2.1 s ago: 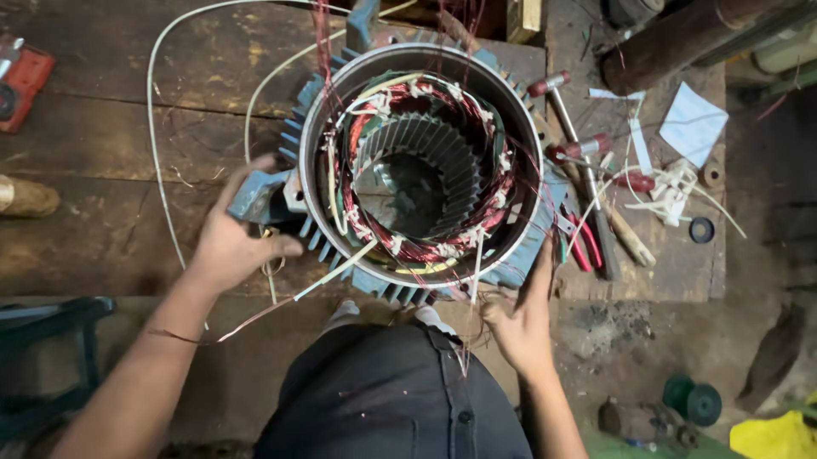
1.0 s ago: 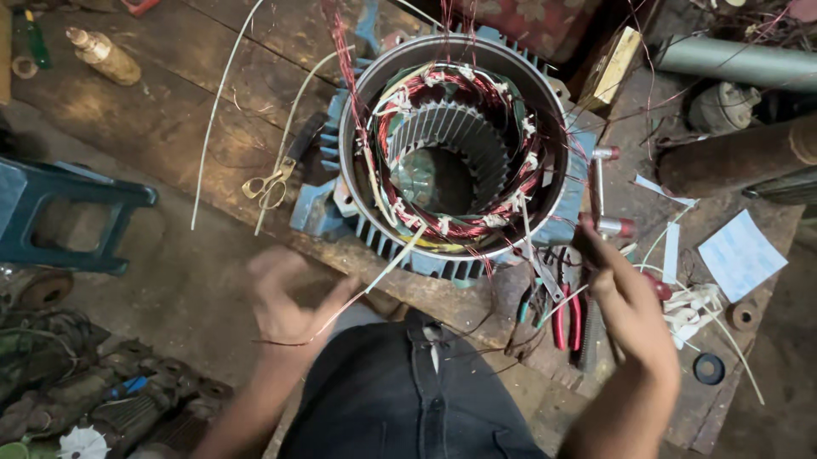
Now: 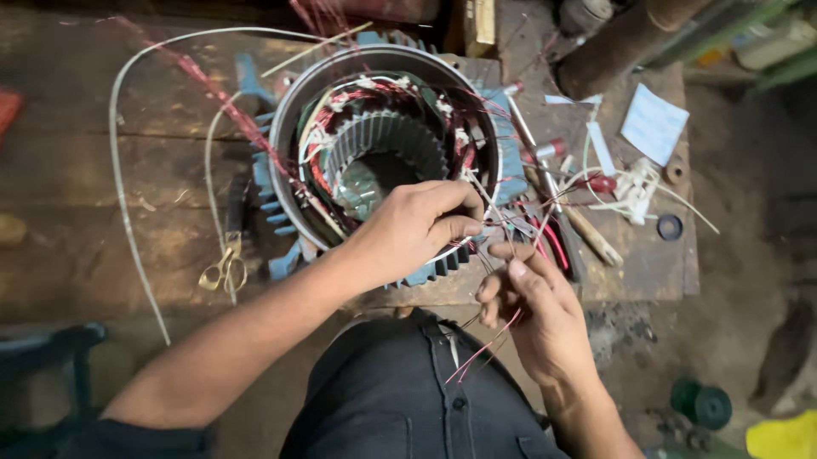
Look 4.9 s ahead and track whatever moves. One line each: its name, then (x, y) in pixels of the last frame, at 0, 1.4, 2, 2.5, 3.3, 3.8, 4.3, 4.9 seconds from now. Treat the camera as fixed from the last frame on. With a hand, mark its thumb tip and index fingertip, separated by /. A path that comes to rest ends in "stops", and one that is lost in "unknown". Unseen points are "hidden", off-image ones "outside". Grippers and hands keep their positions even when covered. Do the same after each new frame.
left hand: (480, 227)/(475, 211) (462, 245)/(468, 233) (447, 258)/(446, 240) (435, 273)/(438, 258) (414, 285)/(418, 274) (414, 281)/(409, 274) (402, 307)/(387, 270) (153, 387)/(133, 380)
right hand: (518, 266)/(494, 251) (475, 281)/(471, 255) (481, 310)/(447, 272) (505, 334)/(491, 302) (457, 310)/(464, 297) (442, 325)/(480, 318) (532, 351)/(533, 349) (508, 370)/(517, 365)

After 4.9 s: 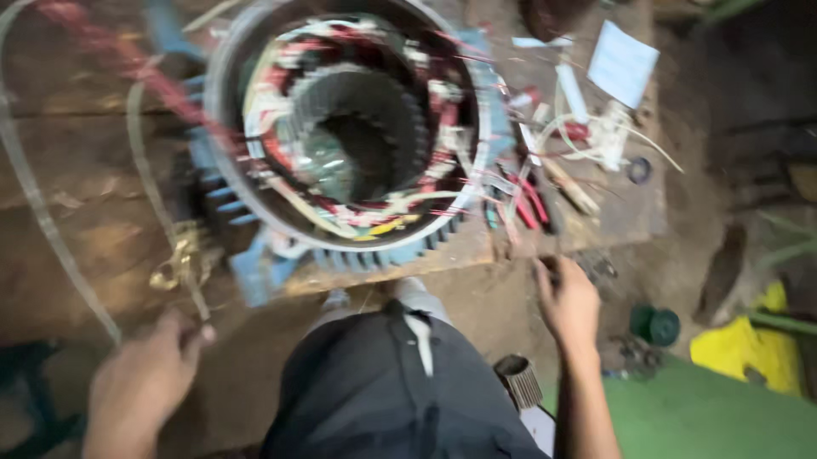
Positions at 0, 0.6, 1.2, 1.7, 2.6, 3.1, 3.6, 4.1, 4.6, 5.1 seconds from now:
red-handled pliers: (526, 198) (526, 198) (526, 198) (529, 200) (590, 291) (559, 273) (555, 274) (552, 275) (541, 273) (539, 247)
green-handled snips: (493, 223) (493, 223) (483, 194) (442, 257) (424, 259) (425, 258) (421, 262) (417, 261) stops
left hand: (214, 324)/(188, 322) (446, 275)/(439, 272) (517, 212)/(513, 198) (470, 272)/(452, 268) (452, 305)/(417, 314) (437, 302)/(410, 298) (431, 304)/(405, 297) (421, 302)/(394, 304) (408, 301)/(382, 302) (407, 301)/(379, 299)
right hand: (539, 268)/(545, 263) (529, 203)/(543, 191) (529, 219)/(541, 208) (518, 230)/(530, 197) (577, 316)/(579, 299) (555, 296)/(565, 267) (552, 299)/(564, 269) (549, 298)/(560, 268) (547, 339)/(543, 297) (548, 294)/(543, 246)

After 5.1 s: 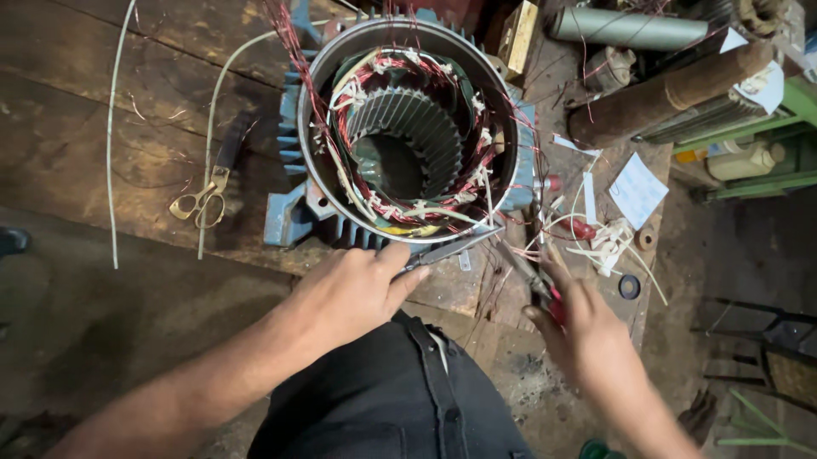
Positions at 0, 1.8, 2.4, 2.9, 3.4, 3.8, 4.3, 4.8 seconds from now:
red-handled pliers: (539, 286) hidden hidden (496, 261) stops
green-handled snips: (428, 256) (379, 276) hidden hidden hidden (607, 240) (616, 241) (590, 234)
left hand: (421, 272)/(396, 265) (380, 308)/(376, 313) (613, 318)/(618, 269) (526, 231)/(494, 217) (520, 237)/(492, 218) (505, 255)/(498, 227) (519, 245)/(510, 242) (527, 247)/(528, 244)

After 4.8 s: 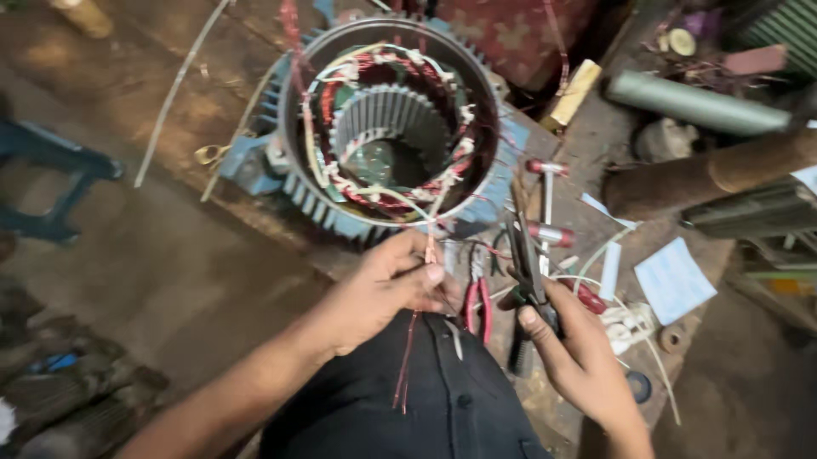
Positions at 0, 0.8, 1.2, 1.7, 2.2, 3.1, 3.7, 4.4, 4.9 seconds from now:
red-handled pliers: (476, 297) (476, 297) (476, 297) (476, 297) (476, 297) (476, 297) (476, 297) (476, 297) (453, 296)
green-handled snips: (531, 283) (434, 250) (433, 259) (442, 264) (482, 289) (513, 341) (478, 338) (345, 308) (174, 269)
left hand: (436, 265)/(443, 264) (410, 269)/(419, 262) (406, 272)/(414, 266) (406, 270)/(417, 262) (400, 269)/(410, 251) (162, 168)/(177, 175) (103, 36)/(68, 23) (316, 319)/(334, 308) (161, 281)/(166, 267)
right hand: (521, 316)/(519, 288) (472, 281)/(447, 227) (467, 294)/(443, 237) (434, 282)/(441, 260) (487, 317)/(489, 271) (507, 351)/(509, 336) (462, 350)/(471, 341) (354, 324)/(359, 304) (425, 306)/(453, 301)

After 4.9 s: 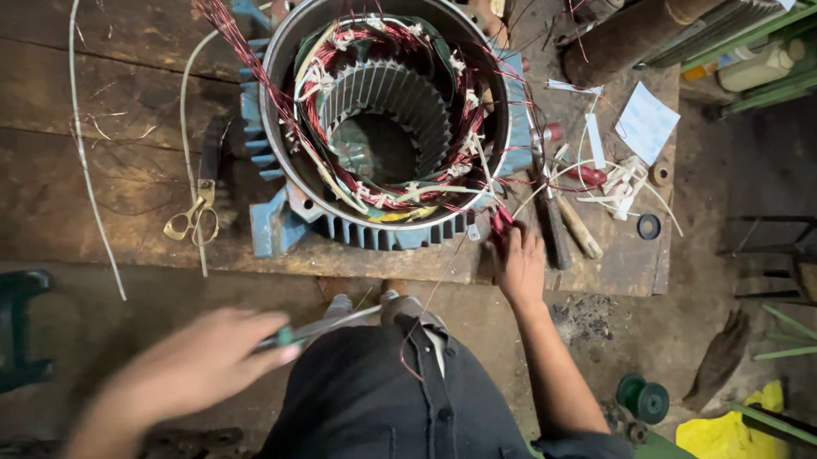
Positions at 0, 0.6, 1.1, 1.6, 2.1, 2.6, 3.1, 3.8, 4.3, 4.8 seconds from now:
red-handled pliers: (502, 222) (611, 288) (536, 291) (525, 260) (517, 262) (522, 284) (512, 259) (567, 282) (593, 250) (594, 186)
green-handled snips: (296, 334) (387, 236) (415, 217) (412, 218) (414, 215) (409, 216) (409, 215) (438, 231) (622, 276) (592, 199)
left hand: (299, 351)/(283, 336) (380, 255)/(356, 239) (407, 238)/(377, 228) (404, 241)/(381, 230) (405, 240)/(374, 230) (403, 240)/(372, 229) (400, 241)/(369, 232) (446, 264)/(416, 239) (636, 345)/(626, 300) (268, 202)/(257, 203)
right hand: (489, 243)/(511, 227) (590, 296)/(592, 293) (528, 314)/(540, 302) (520, 285)/(542, 268) (513, 297)/(535, 260) (520, 305)/(516, 293) (504, 281)/(528, 266) (569, 320)/(545, 286) (604, 244)/(590, 237) (582, 203)/(606, 187)

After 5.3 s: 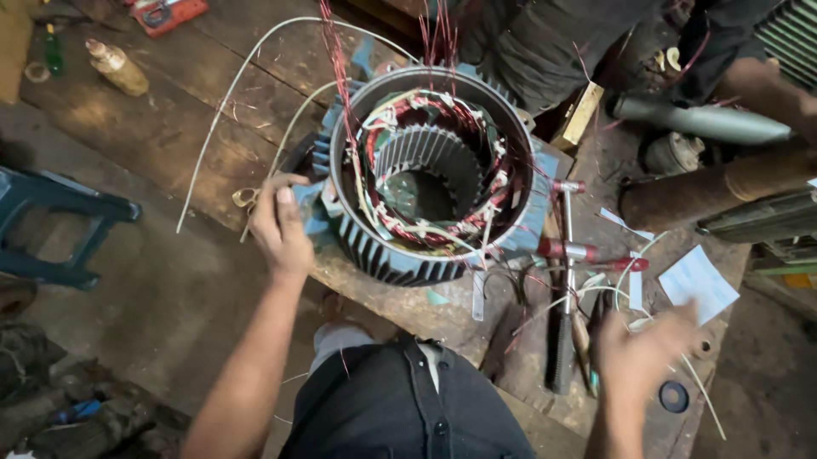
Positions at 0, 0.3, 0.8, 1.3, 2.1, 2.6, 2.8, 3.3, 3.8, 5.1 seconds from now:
blue motor stator with copper windings: (429, 168) (429, 168) (435, 186) (404, 179) stops
left hand: (281, 189)/(300, 184) (286, 186)/(294, 176) (273, 189)/(276, 170) (237, 86)/(256, 84) (345, 237)/(339, 212) (361, 222)/(363, 212) (368, 222)/(366, 212) (377, 220)/(377, 214) (385, 211)/(370, 213) (378, 218)/(369, 219)
right hand: (616, 313)/(667, 305) (568, 264)/(572, 239) (544, 240)/(521, 231) (438, 288)/(439, 280) (369, 233)/(371, 209) (380, 226)/(379, 207) (387, 227)/(386, 208) (406, 228)/(407, 214) (397, 227)/(403, 209) (397, 234)/(396, 212)

